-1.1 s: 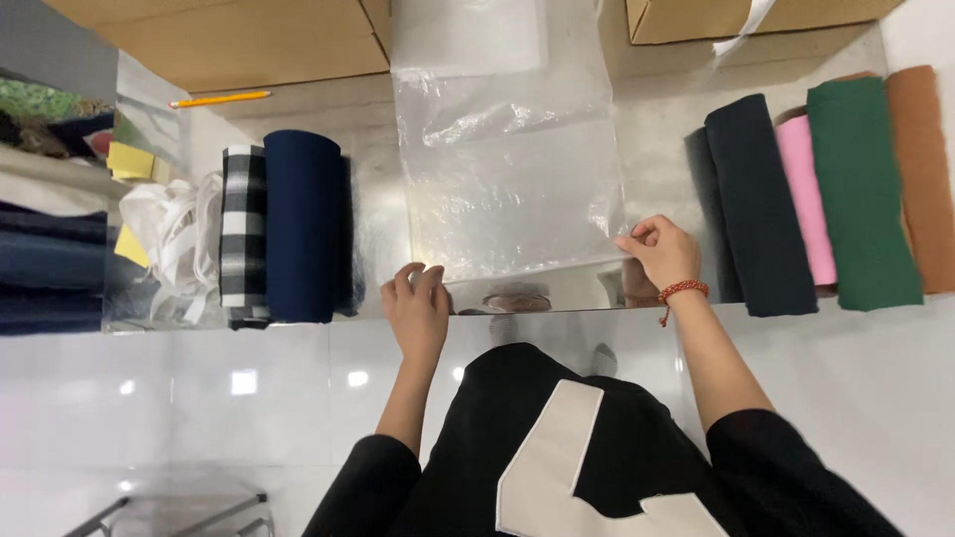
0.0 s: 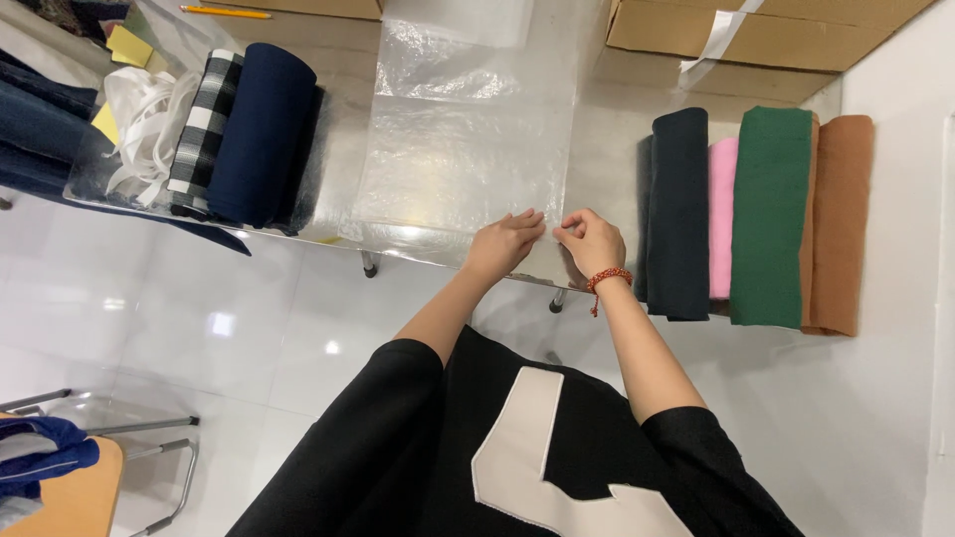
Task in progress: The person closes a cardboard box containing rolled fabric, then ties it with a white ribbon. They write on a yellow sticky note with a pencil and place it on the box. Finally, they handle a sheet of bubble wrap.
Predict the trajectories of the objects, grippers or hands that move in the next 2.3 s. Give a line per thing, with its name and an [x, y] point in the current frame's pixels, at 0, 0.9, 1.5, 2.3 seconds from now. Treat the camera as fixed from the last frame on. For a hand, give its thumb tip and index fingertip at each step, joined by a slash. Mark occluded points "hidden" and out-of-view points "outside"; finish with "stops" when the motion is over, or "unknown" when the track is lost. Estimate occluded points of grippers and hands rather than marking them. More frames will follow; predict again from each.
clear plastic bag: [472, 113] [465, 90] [455, 69] [443, 19]
left hand: [532, 238]/[545, 230] [367, 209]/[375, 188] [429, 159]/[444, 135] [407, 118]/[418, 61]
right hand: [552, 232]/[564, 230] [556, 226]/[568, 225] [466, 200]/[466, 201] [434, 59]/outside

